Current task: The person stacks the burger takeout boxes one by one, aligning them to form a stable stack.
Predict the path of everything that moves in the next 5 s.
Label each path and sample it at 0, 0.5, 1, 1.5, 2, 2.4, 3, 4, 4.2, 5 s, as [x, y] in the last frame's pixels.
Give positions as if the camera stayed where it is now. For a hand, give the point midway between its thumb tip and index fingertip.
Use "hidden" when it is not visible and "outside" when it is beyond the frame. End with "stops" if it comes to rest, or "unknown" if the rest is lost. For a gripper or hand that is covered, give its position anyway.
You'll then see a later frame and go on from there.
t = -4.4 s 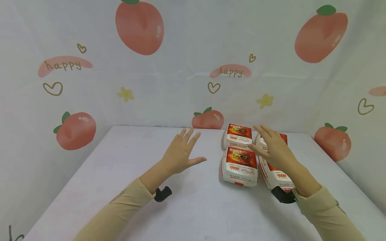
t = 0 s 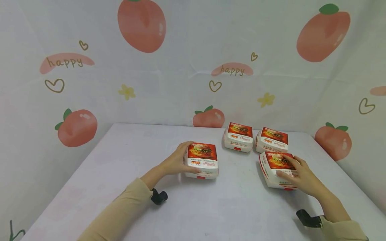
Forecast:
red and white burger box: [279, 170] [279, 170] [279, 170] [279, 170] [278, 166] [274, 161] [261, 152] [238, 142] [235, 141] [220, 142]
left hand: [195, 157] [193, 158] [192, 158] [187, 159] [187, 163] stops
right hand: [281, 165] [282, 168] [281, 170] [280, 169] [280, 165] [277, 160] [262, 151] [238, 142] [235, 142] [218, 142]

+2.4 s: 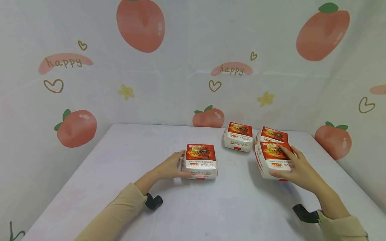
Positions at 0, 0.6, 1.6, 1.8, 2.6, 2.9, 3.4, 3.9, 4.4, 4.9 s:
red and white burger box: [274, 161] [261, 151] [238, 141] [234, 140] [220, 142] [215, 143] [210, 145] [206, 147] stops
right hand: [277, 160] [262, 150] [238, 142] [235, 141] [218, 142] [213, 143] [207, 144] [203, 145] stops

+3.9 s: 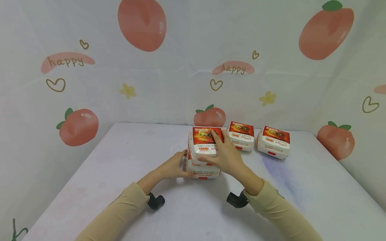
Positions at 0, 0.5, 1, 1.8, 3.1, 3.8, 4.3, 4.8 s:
left hand: [190, 163] [191, 164] [192, 163] [194, 165] [187, 152] [190, 151] [190, 151] unknown
right hand: [204, 144] [202, 145] [202, 146] [203, 145] [210, 139] [244, 135] [265, 139] [281, 142]

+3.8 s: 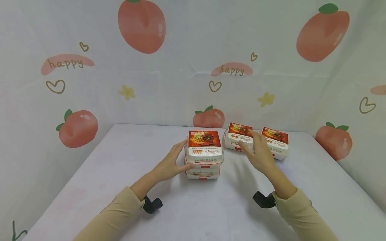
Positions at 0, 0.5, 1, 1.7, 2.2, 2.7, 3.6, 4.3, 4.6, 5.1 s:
red and white burger box: [273, 143] [273, 143] [273, 143] [273, 142] [273, 143] [274, 141] [275, 134] [274, 131] [272, 128] [269, 125]
right hand: [243, 136] [264, 139] [279, 142] [277, 147] [278, 148] [280, 146] [281, 140] [282, 136] [280, 134] [277, 132]

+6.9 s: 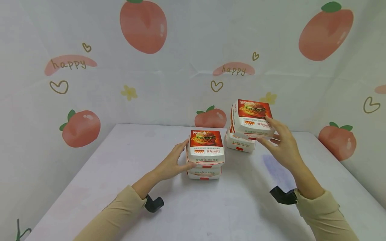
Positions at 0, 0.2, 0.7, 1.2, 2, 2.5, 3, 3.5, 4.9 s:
red and white burger box: [253, 119] [250, 120] [241, 121] [231, 123] [220, 126] [213, 129] [209, 131] [208, 132] [207, 133]
right hand: [261, 128] [259, 128] [250, 129] [241, 131] [230, 134] [222, 136] [217, 138] [216, 139] [214, 139]

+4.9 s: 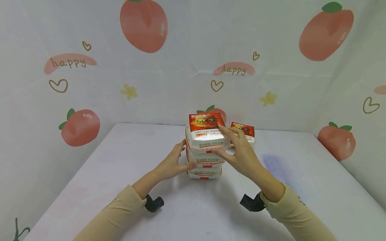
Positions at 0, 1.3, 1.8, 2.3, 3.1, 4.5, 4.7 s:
left hand: [191, 151] [189, 140] stops
right hand: [214, 139] [245, 128] [255, 133] [255, 137] [249, 141] stops

